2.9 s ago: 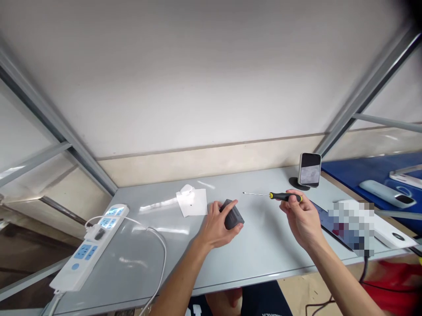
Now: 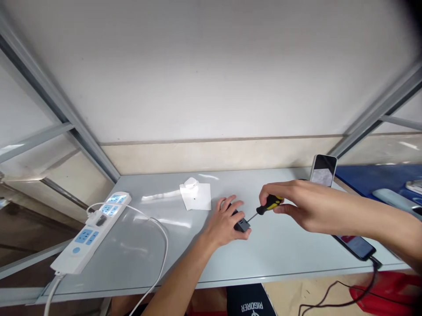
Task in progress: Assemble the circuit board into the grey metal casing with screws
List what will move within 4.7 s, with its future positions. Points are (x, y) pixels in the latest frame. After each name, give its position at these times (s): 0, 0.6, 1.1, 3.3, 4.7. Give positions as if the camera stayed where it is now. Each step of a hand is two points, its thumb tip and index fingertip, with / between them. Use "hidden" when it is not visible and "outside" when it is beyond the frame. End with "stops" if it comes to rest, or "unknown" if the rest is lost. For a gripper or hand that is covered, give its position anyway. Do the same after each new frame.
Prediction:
black and yellow screwdriver: (264, 208) (262, 207) (262, 208) hidden (216, 201)
left hand: (249, 231)/(245, 222) (255, 230)/(252, 223) (255, 229)/(250, 224) (253, 226)/(247, 224) (249, 224)/(246, 209)
right hand: (271, 206)/(265, 204) (266, 205)/(265, 211) (258, 209)/(263, 204) unknown

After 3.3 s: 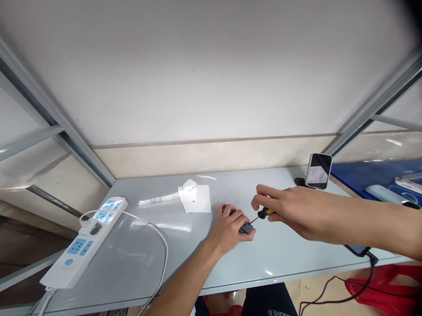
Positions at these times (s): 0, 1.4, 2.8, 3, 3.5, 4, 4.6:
grey metal casing: (243, 225) (235, 224) (233, 215) stops
black and yellow screwdriver: hidden (216, 203) (250, 190) (256, 195) (252, 197) (255, 199) (259, 194)
small dark screw: (194, 201) (194, 201) (220, 187) (226, 193) hidden hidden hidden
left hand: (253, 227)/(247, 224) (249, 225)/(245, 209) (223, 199)/(228, 196) (223, 198)/(224, 195) (223, 197)/(223, 198) (224, 198)/(225, 198) (228, 203)/(230, 197)

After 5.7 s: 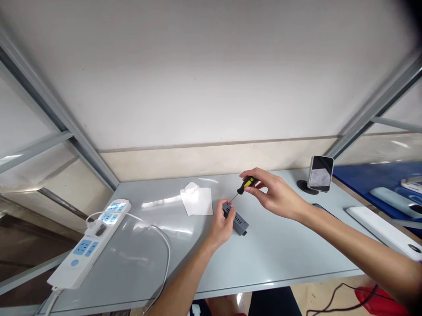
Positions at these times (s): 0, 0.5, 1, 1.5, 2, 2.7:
black and yellow screwdriver: (242, 189) (237, 189) (232, 191) (233, 191) (234, 195) (233, 189)
right hand: (247, 186)/(240, 179) (248, 187)/(242, 190) (223, 185)/(234, 183) (226, 183)/(237, 187) (228, 190)/(236, 190) (227, 185)/(239, 187)

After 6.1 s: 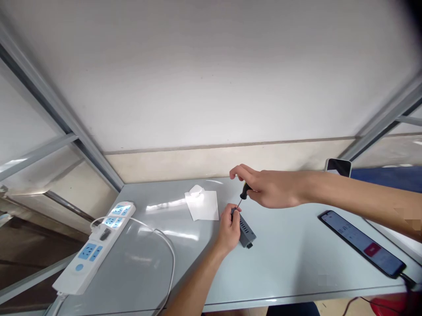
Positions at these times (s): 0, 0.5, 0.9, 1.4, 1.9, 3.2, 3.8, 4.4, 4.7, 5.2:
right hand: (245, 193)/(234, 185) (238, 195)/(240, 192) (236, 190)/(246, 193) (240, 190)/(254, 198) (262, 192)/(251, 203) (256, 190)/(245, 196) (238, 193)/(233, 188) (244, 194)/(234, 193) (250, 193)/(238, 194) (253, 197)/(240, 195)

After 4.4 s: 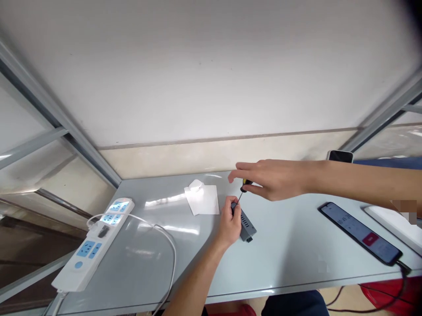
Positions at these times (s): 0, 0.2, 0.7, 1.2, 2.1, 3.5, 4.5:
grey metal casing: (245, 224) (245, 224) (245, 224) (244, 224) (244, 225) (248, 211) (245, 209)
black and yellow screwdriver: (245, 186) (242, 187) (244, 187) (244, 188) (250, 188) (273, 203) (300, 204)
right hand: (246, 188)/(236, 186) (252, 186)/(240, 188) (256, 191)/(242, 189) (237, 189)/(253, 188) (243, 174)/(263, 185) (273, 208)/(271, 201) (316, 196)/(302, 196)

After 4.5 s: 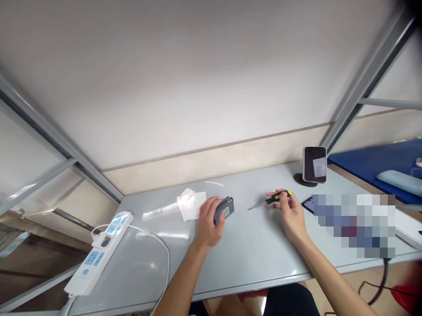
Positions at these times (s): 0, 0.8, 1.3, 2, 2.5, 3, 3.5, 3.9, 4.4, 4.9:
black and yellow screwdriver: (272, 199) (235, 185) (233, 185) (227, 188) (228, 188) (232, 186) (230, 186) (228, 186) (227, 186) (225, 187)
left hand: (221, 211)/(223, 200) (222, 214)/(232, 205) stops
right hand: (282, 190)/(276, 191) (235, 175)/(231, 172) (232, 179)/(229, 171) (230, 173)/(222, 180) (231, 173)/(225, 181) (236, 170)/(229, 177) (233, 173)/(224, 177) (228, 175)/(224, 176) (227, 176)/(223, 178) (225, 176)/(222, 178)

